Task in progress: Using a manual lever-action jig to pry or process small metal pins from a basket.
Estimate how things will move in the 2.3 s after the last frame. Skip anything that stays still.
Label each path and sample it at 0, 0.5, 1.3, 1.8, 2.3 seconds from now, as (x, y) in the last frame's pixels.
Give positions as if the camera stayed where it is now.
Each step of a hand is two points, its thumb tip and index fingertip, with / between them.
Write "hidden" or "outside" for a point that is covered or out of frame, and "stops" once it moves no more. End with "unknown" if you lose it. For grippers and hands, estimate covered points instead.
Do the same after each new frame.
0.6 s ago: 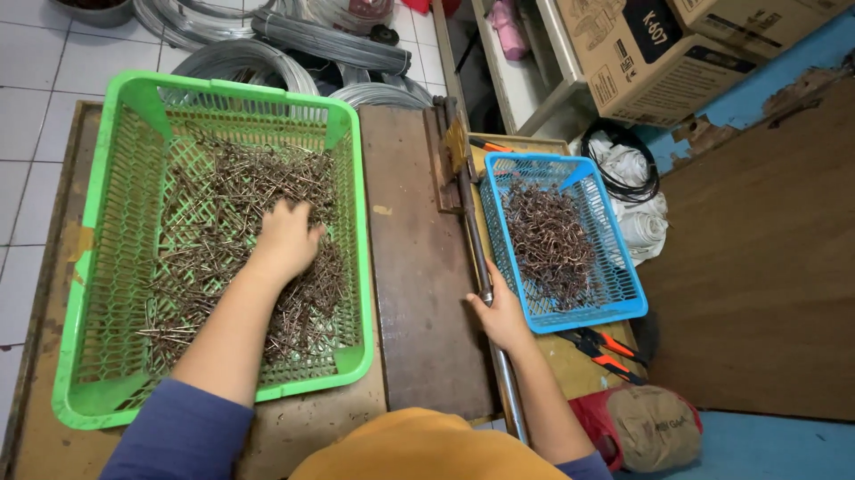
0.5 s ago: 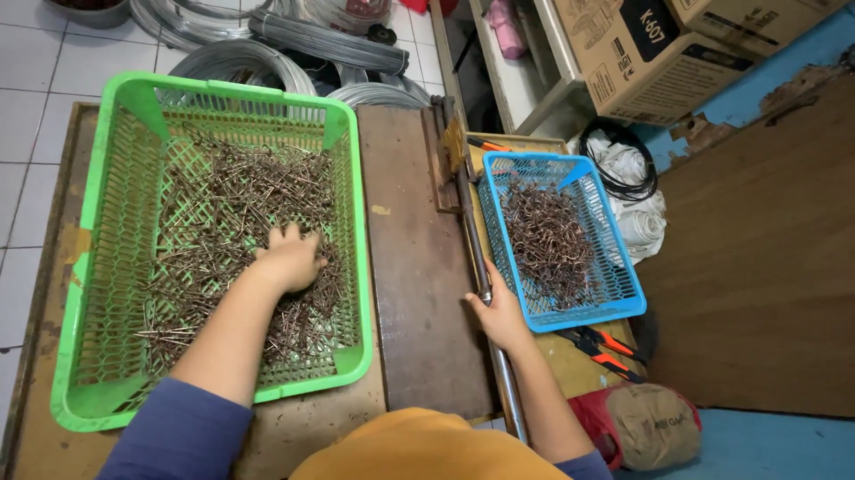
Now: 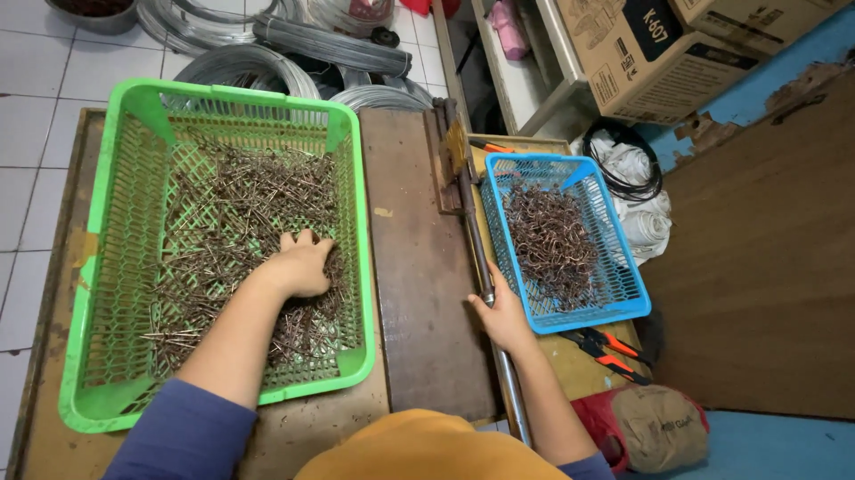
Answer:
small copper-colored metal pin: hidden hidden (306, 203) (322, 223) (321, 226)
left hand: (329, 279)/(326, 244) (322, 271)/(319, 247) (312, 214)/(309, 212) (316, 231)/(323, 226) (310, 235)/(327, 230)

